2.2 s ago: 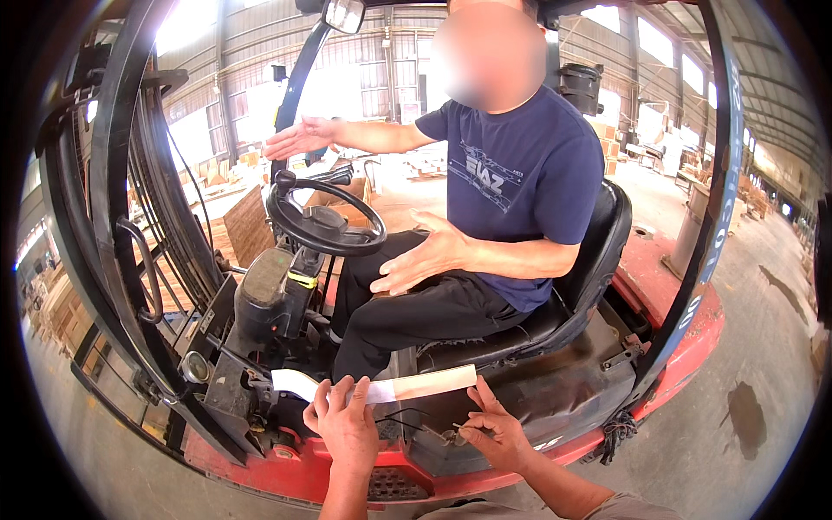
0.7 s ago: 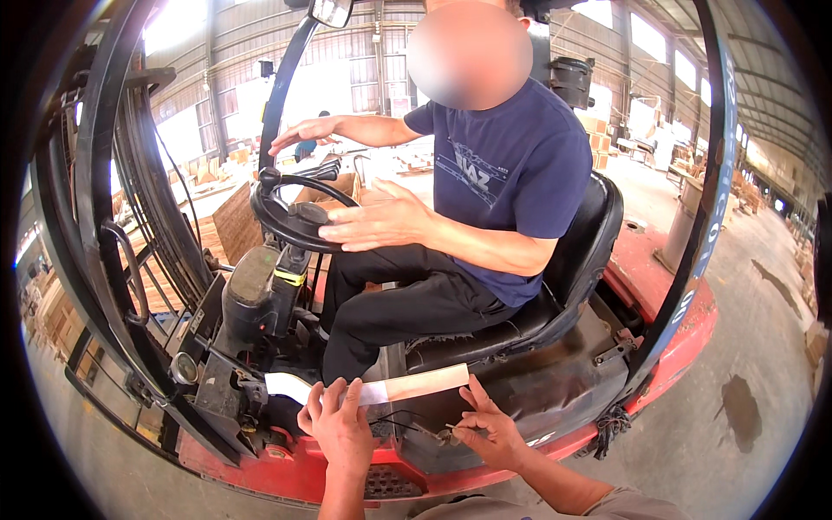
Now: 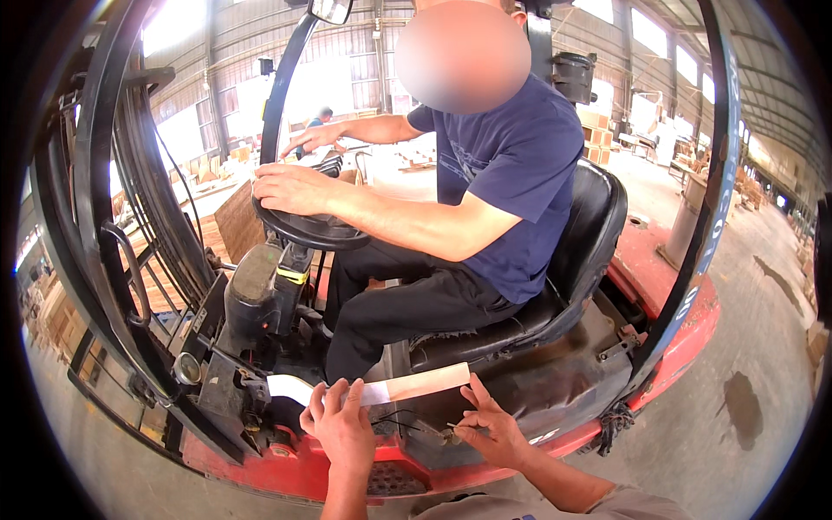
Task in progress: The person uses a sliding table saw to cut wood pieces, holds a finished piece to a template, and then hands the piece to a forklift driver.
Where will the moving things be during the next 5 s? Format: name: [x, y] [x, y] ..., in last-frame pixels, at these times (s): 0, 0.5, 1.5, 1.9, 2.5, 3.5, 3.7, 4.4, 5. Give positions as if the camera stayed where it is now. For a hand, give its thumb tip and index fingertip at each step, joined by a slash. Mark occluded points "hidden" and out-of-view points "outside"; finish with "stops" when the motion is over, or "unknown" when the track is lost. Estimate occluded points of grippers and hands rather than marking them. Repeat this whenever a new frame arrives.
thin black-framed eyeglasses: [420, 429] [420, 428] [420, 429] [420, 429] hidden [419, 429] [419, 429] [418, 429] [481, 463]

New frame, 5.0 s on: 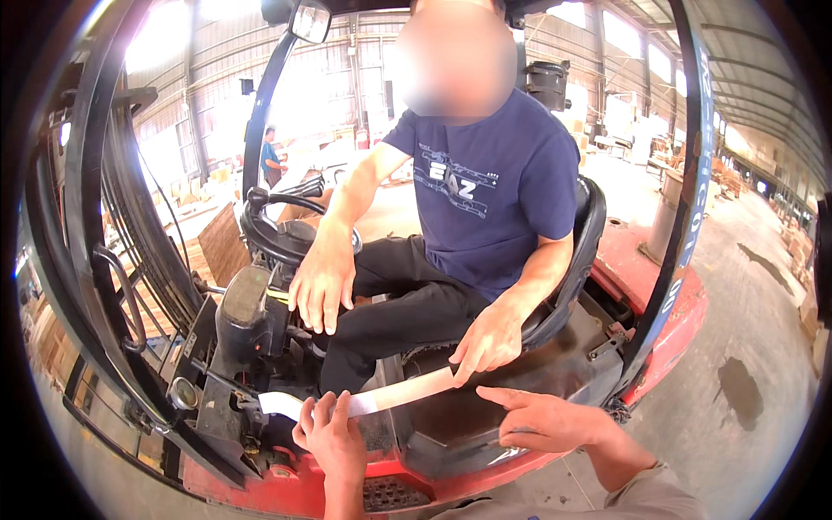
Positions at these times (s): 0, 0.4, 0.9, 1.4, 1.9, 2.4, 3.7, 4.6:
curved pale wood piece: [359, 404] [364, 398] [360, 405] [361, 408] [365, 415] [366, 420] [351, 380] [365, 398]
thin black-framed eyeglasses: [484, 465] [488, 456] [479, 465] [465, 472] [465, 480] [457, 487] [450, 498] [452, 497]
left hand: [348, 425]/[343, 397] [354, 423]/[350, 395] [351, 425]/[347, 398] [353, 427]/[347, 401] [358, 434]/[351, 407] [361, 441]/[355, 415] [347, 404]/[341, 375] [358, 419]/[353, 392]
right hand: [506, 442]/[504, 439] [515, 445]/[513, 441] [505, 449]/[501, 447] [502, 458]/[496, 455] [502, 463]/[494, 461] [493, 473]/[488, 472] [485, 485]/[479, 481] [483, 483]/[479, 482]

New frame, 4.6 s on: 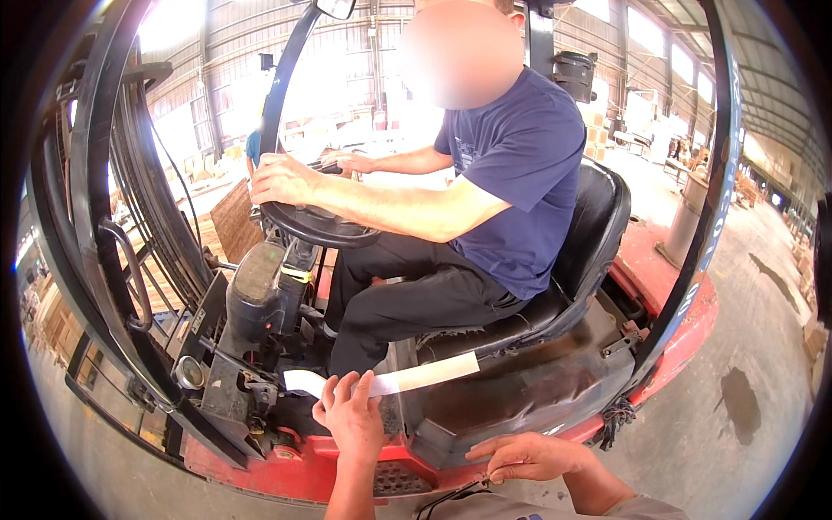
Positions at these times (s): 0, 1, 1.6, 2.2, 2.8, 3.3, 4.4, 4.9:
right hand: [496, 477]/[491, 475] [486, 478]/[482, 475] [486, 481]/[482, 477] [485, 481]/[482, 478] [486, 480]/[482, 478] [486, 480]/[483, 478] [483, 483]/[479, 480] [478, 484]/[476, 482]

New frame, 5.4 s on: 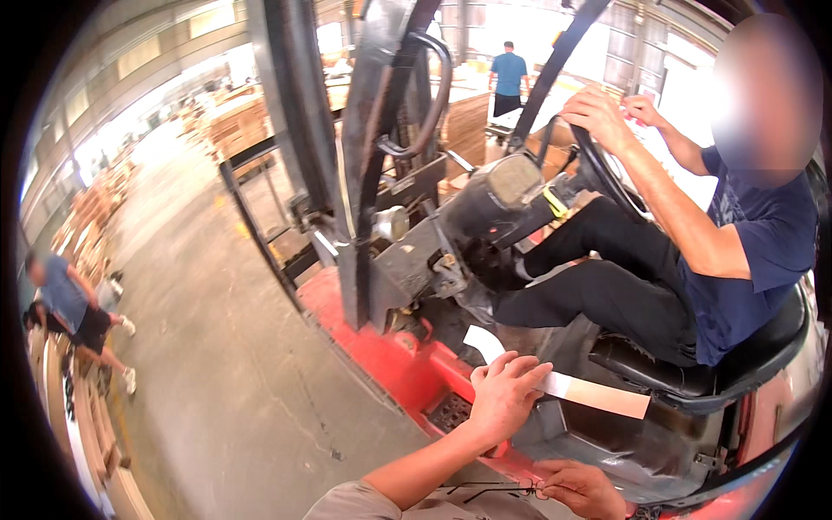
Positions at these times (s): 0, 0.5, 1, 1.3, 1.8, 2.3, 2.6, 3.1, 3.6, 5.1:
curved pale wood piece: [551, 382] [467, 446] [439, 463] [429, 455] stops
thin black-framed eyeglasses: [504, 490] outside outside outside outside stops
left hand: [532, 394]/[548, 364] [448, 459]/[453, 435] [411, 478]/[416, 454] [402, 470]/[408, 446] stops
right hand: [546, 496]/[544, 488] outside outside outside outside/[489, 519] stops

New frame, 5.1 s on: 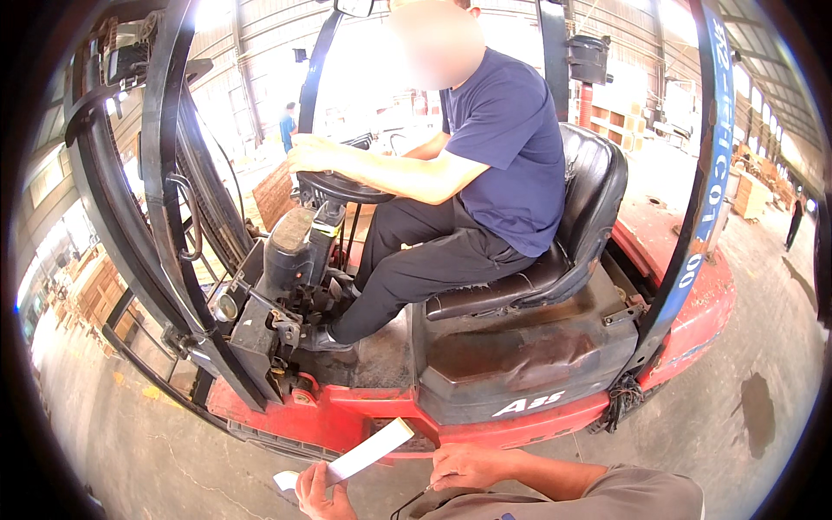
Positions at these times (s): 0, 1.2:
curved pale wood piece: [346, 465] [203, 507]
thin black-framed eyeglasses: [419, 498] outside
left hand: [335, 486]/[322, 463] outside/[207, 504]
right hand: [437, 488]/[433, 485] outside

